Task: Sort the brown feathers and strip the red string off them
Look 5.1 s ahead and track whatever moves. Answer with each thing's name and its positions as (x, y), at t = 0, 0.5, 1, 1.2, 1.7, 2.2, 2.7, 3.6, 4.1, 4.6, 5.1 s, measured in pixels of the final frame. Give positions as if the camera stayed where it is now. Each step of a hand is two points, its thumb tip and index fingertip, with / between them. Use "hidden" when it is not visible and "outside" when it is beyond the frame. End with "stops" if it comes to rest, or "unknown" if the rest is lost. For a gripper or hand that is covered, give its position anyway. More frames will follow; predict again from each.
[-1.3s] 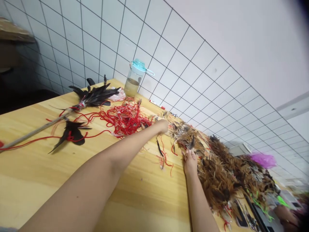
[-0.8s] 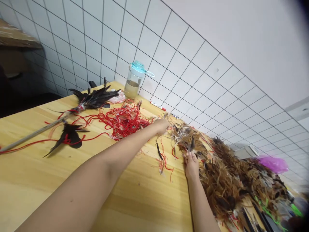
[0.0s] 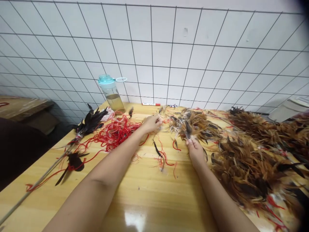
bundle of brown feathers: (188, 131) (187, 131) (188, 131) (189, 131) (186, 130) (188, 130) (185, 131) (185, 132) (185, 132) (181, 132) (180, 132)
left hand: (161, 123)/(160, 124) (161, 128)/(161, 129) (169, 123)/(168, 124) (183, 133)/(178, 134) (187, 140)/(182, 140) (187, 140)/(182, 139) (186, 141)/(183, 141) (187, 141)/(179, 142) (188, 143)/(183, 142) (190, 144)/(185, 144) (190, 143)/(187, 140)
right hand: (188, 139)/(187, 145) (187, 140)/(187, 146) (188, 139)/(188, 145) (189, 138)/(188, 144) (186, 140)/(184, 145) (185, 140)/(182, 140) (185, 142)/(181, 143) (186, 143)/(183, 145) (188, 143)/(183, 143) (185, 144)/(181, 145) (184, 144)/(183, 146)

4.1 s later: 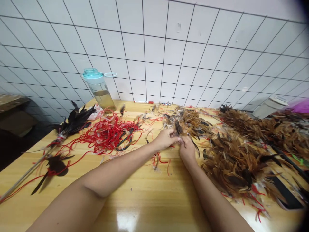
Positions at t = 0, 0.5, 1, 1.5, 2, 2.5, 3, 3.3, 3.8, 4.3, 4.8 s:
bundle of brown feathers: (179, 129) (175, 130) (174, 129) (175, 130) (180, 128) (184, 128) (190, 127) (188, 127) stops
left hand: (181, 140)/(177, 139) (183, 141)/(178, 141) (183, 139)/(180, 137) (182, 139)/(179, 139) (183, 139)/(178, 138) (180, 135)/(179, 135) (169, 129)/(170, 129) (167, 136)/(169, 136) (159, 124)/(161, 124) (166, 128)/(164, 127) (168, 124)/(166, 126)
right hand: (181, 140)/(176, 140) (178, 141)/(174, 143) (177, 141)/(176, 143) (181, 142)/(176, 145) (178, 137)/(178, 145) (181, 135)/(181, 142) (186, 133)/(187, 139) (185, 133)/(185, 140) (185, 133)/(184, 140) (182, 134)/(181, 141) (184, 134)/(180, 140)

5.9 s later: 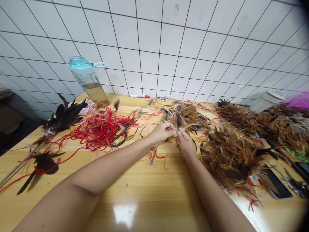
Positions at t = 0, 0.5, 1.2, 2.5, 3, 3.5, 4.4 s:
short red string: (168, 142) (168, 142) hidden (165, 140) (170, 127) (173, 128) (176, 128)
left hand: (177, 134)/(176, 133) (178, 134)/(175, 133) (178, 136)/(176, 135) (161, 137)/(165, 137) (166, 126)/(168, 127) (170, 127)/(172, 127) (170, 125)/(172, 126)

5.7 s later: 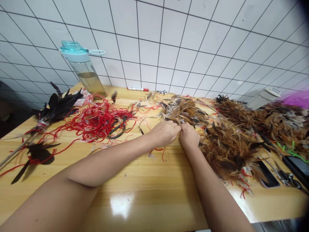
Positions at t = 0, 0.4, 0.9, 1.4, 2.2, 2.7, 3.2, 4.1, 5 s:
bundle of brown feathers: (176, 117) (174, 117) (176, 117) (178, 120) (172, 119) (180, 114) (183, 115) (179, 113) (178, 113)
left hand: (177, 132)/(175, 133) (174, 125)/(173, 127) (176, 127)/(175, 128) (180, 134)/(177, 135) (171, 126)/(173, 125) (176, 127)/(176, 130) (177, 125)/(175, 127) (172, 125)/(178, 126) (176, 127)/(177, 129)
right hand: (183, 129)/(180, 129) (177, 131)/(173, 131) (182, 127)/(179, 128) (180, 129)/(179, 130) (174, 125)/(174, 134) (178, 122)/(180, 131) (180, 121)/(181, 131) (174, 127)/(181, 136) (174, 125)/(179, 136)

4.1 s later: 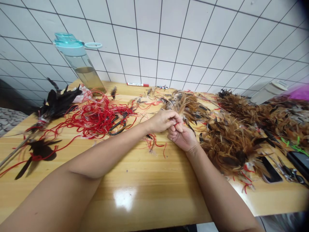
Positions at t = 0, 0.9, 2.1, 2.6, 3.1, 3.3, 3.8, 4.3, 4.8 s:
right hand: (175, 123)/(182, 132) (176, 121)/(181, 132) (181, 119)/(181, 131) (181, 119)/(181, 130) (180, 120)/(180, 130) (180, 120)/(180, 130) (178, 120)/(178, 130) stops

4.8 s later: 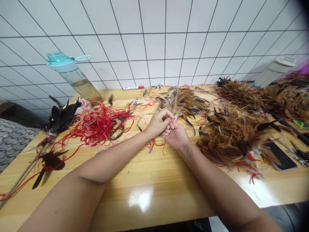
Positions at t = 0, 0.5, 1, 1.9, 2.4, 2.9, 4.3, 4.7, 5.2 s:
bundle of brown feathers: (175, 106) (175, 106) (171, 107) (172, 108) (172, 109) (172, 109) (172, 111) stops
left hand: (173, 120)/(173, 118) (172, 117)/(170, 116) (171, 116)/(168, 114) (173, 120)/(170, 117) (174, 121)/(170, 119) stops
right hand: (173, 117)/(173, 127) (172, 116)/(169, 124) (177, 115)/(176, 112) (175, 117)/(172, 118) (175, 120)/(172, 120) (178, 121)/(176, 120) (176, 121)/(176, 122) (175, 124)/(175, 124) (174, 126)/(173, 126)

